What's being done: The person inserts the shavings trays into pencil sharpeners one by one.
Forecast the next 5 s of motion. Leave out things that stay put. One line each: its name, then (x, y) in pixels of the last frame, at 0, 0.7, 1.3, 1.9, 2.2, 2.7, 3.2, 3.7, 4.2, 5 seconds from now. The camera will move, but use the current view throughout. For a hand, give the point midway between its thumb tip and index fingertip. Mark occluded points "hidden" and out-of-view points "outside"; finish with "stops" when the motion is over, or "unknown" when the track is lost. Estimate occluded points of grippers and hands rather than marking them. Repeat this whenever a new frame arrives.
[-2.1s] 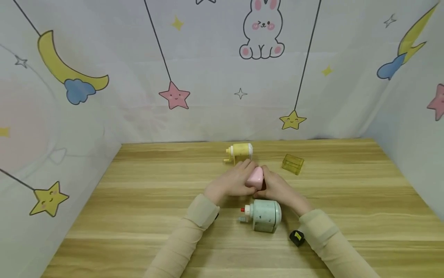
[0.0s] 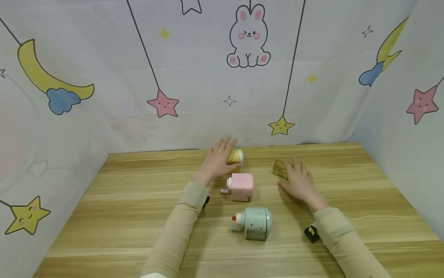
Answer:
yellow pencil sharpener: (234, 158) (235, 158) (236, 158) (238, 159) (240, 159) (241, 160) (243, 161) (246, 161) (248, 161) (252, 163)
translucent yellow shavings tray: (281, 169) (281, 169) (280, 169) (277, 170) (275, 170) (273, 170) (270, 171) (268, 171) stops
left hand: (235, 151) (236, 155) (235, 158) (238, 159) (239, 159) (241, 159) (243, 160) (246, 160) (248, 161) (252, 161)
right hand: (275, 169) (280, 168) (280, 169) (277, 169) (274, 170) (271, 170) (269, 170) (267, 170) (264, 169) (263, 169)

